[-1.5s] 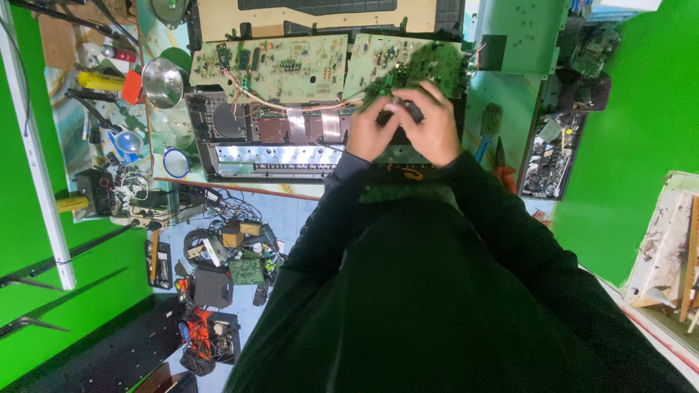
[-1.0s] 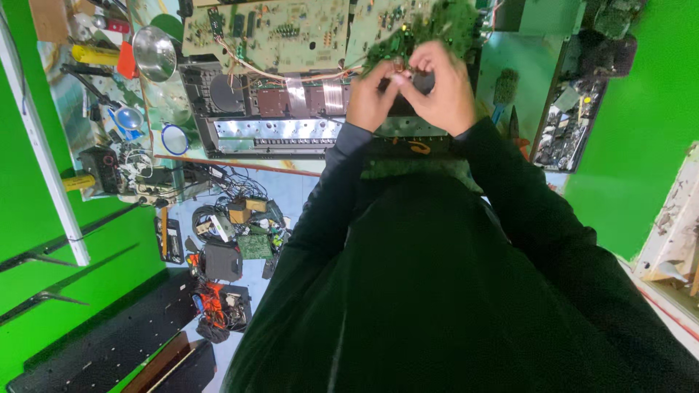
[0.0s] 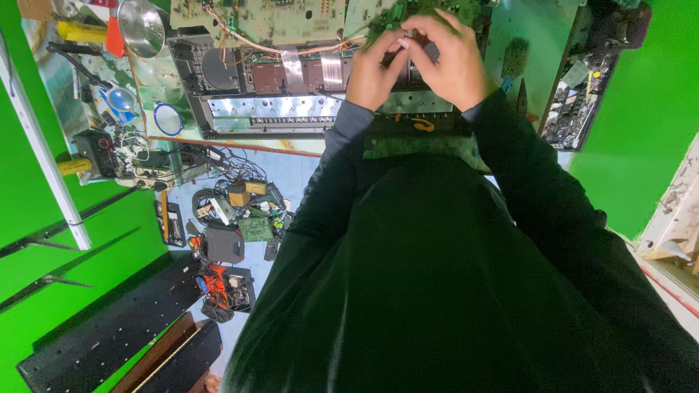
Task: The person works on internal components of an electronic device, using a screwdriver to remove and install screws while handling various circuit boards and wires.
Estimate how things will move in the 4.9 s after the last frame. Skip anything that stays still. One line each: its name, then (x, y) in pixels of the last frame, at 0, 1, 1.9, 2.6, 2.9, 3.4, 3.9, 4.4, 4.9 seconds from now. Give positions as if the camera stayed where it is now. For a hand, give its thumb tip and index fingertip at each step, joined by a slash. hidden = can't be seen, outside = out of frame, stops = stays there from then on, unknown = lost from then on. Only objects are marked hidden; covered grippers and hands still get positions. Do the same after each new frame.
amber-handled screwdriver: (408, 36) (402, 54) (354, 200) (508, 250) (661, 314) outside outside (584, 135) (547, 64)
left hand: (407, 51)/(403, 32) (405, 67)/(400, 49) (357, 208)/(353, 193) (470, 217)/(507, 249) (627, 273)/(680, 326) outside outside (599, 118)/(606, 136) (558, 43)/(574, 62)
right hand: (406, 41)/(409, 24) (418, 69)/(420, 49) (372, 209)/(371, 198) (504, 323)/(510, 318) (639, 356)/(649, 350) outside outside (666, 133)/(667, 122) (609, 24)/(603, 17)

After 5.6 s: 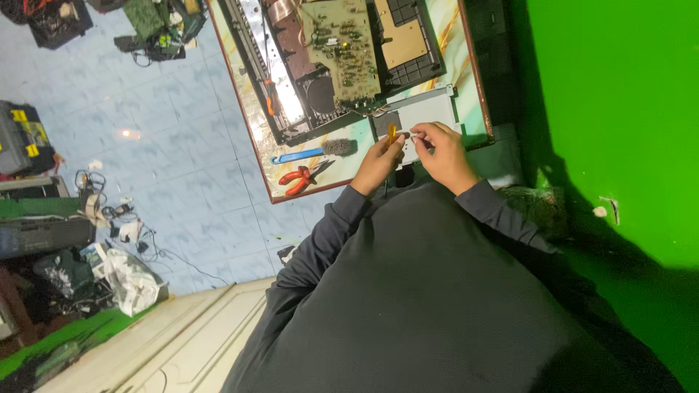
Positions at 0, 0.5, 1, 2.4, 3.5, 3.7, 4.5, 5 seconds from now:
amber-handled screwdriver: (392, 140) (414, 127) (382, 133) (338, 69) outside outside outside outside
left hand: (401, 139)/(405, 144) (410, 137)/(414, 124) (337, 143)/(340, 139) (281, 47)/(286, 60) outside outside outside outside
right hand: (415, 140)/(414, 132) (407, 165)/(402, 154) (349, 140)/(347, 139) (295, 60)/(299, 55) outside outside outside outside

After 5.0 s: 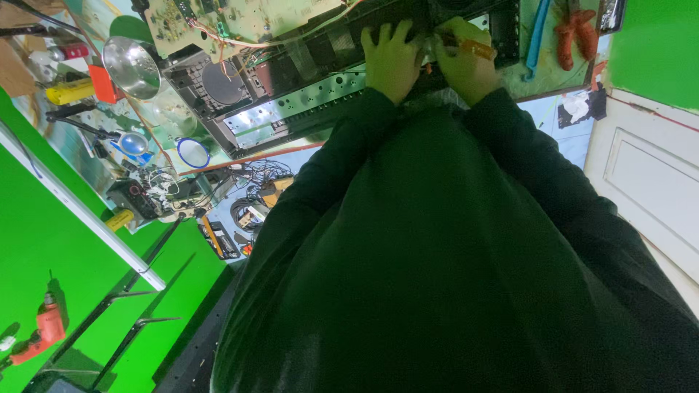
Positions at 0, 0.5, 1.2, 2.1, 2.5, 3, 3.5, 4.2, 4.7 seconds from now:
amber-handled screwdriver: (466, 46) (460, 49) (439, 27) (423, 38) (429, 34) (439, 18) (434, 26) (430, 25) (433, 30)
left hand: (418, 55)/(416, 41) (418, 52)/(417, 32) (431, 43)/(430, 6) (430, 35)/(431, 12) (431, 32)/(437, 4) (442, 28)/(437, 13) (431, 29)/(425, 11) (433, 36)/(427, 14) (436, 41)/(433, 28)
right hand: (434, 40)/(440, 32) (431, 40)/(438, 32) (429, 40)/(430, 27) (440, 41)/(437, 17) (440, 37)/(445, 12) (453, 32)/(452, 13) (449, 38)/(448, 15) (444, 33)/(440, 10) (439, 35)/(438, 16)

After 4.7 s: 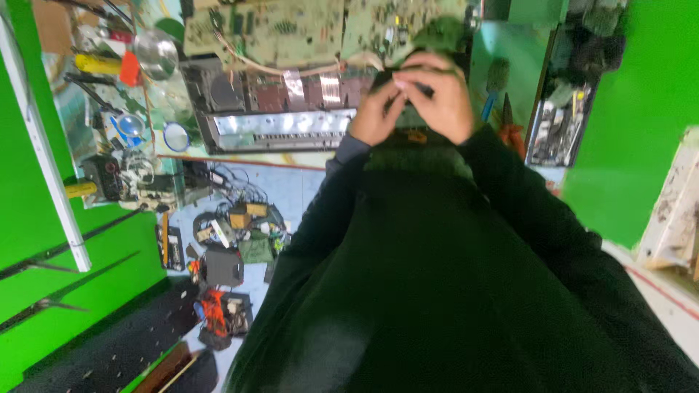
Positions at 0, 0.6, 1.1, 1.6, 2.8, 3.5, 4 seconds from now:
amber-handled screwdriver: (400, 81) (398, 74) (401, 83) (399, 85) (392, 95) (335, 93) (400, 180)
left hand: (404, 93)/(404, 82) (401, 90)/(401, 80) (400, 94)/(400, 75) (398, 99)/(403, 75) (406, 100)/(407, 85) (342, 106)/(363, 113) (365, 166)/(409, 195)
right hand: (401, 83)/(401, 68) (398, 82)/(395, 66) (396, 93)/(404, 75) (390, 100)/(399, 79) (402, 116)/(401, 110) (400, 157)/(396, 148) (402, 244)/(399, 232)

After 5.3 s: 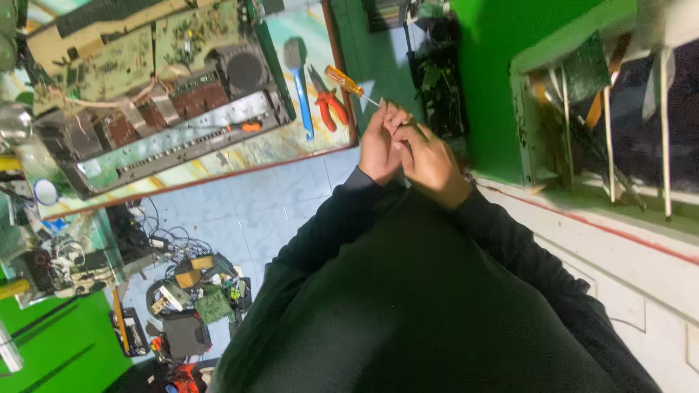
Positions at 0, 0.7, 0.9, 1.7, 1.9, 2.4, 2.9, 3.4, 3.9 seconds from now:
amber-handled screwdriver: (355, 90) (291, 3) (251, 13) outside outside (188, 17) (187, 21) (182, 8) outside
left hand: (379, 100)/(386, 117) (312, 27)/(327, 40) (273, 30)/(289, 39) outside outside (203, 7)/(216, 7) (199, 23)/(208, 24) (208, 49)/(212, 51) (203, 48)/(209, 46)
right hand: (396, 142)/(396, 135) (322, 21)/(316, 9) (281, 18)/(277, 7) outside outside outside (186, 10)/(184, 12) (186, 24)/(191, 31) (185, 26)/(186, 27)

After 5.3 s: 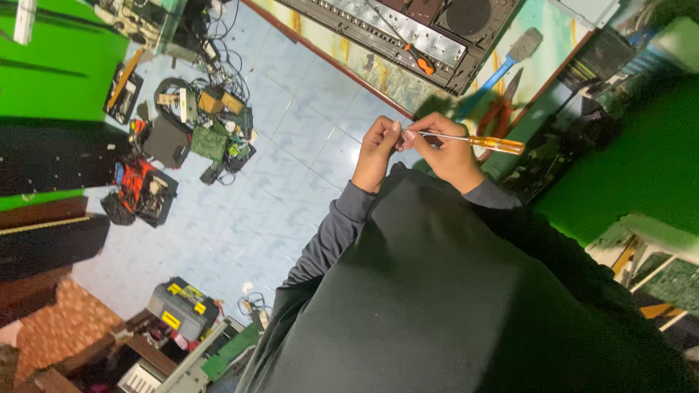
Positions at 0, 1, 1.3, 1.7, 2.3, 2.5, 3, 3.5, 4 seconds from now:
amber-handled screwdriver: (474, 140) (470, 18) outside outside (419, 4) outside (420, 4) outside outside
left hand: (396, 124)/(398, 134) outside/(419, 3) outside outside outside outside outside outside outside
right hand: (411, 135)/(412, 130) outside outside outside outside outside outside outside outside

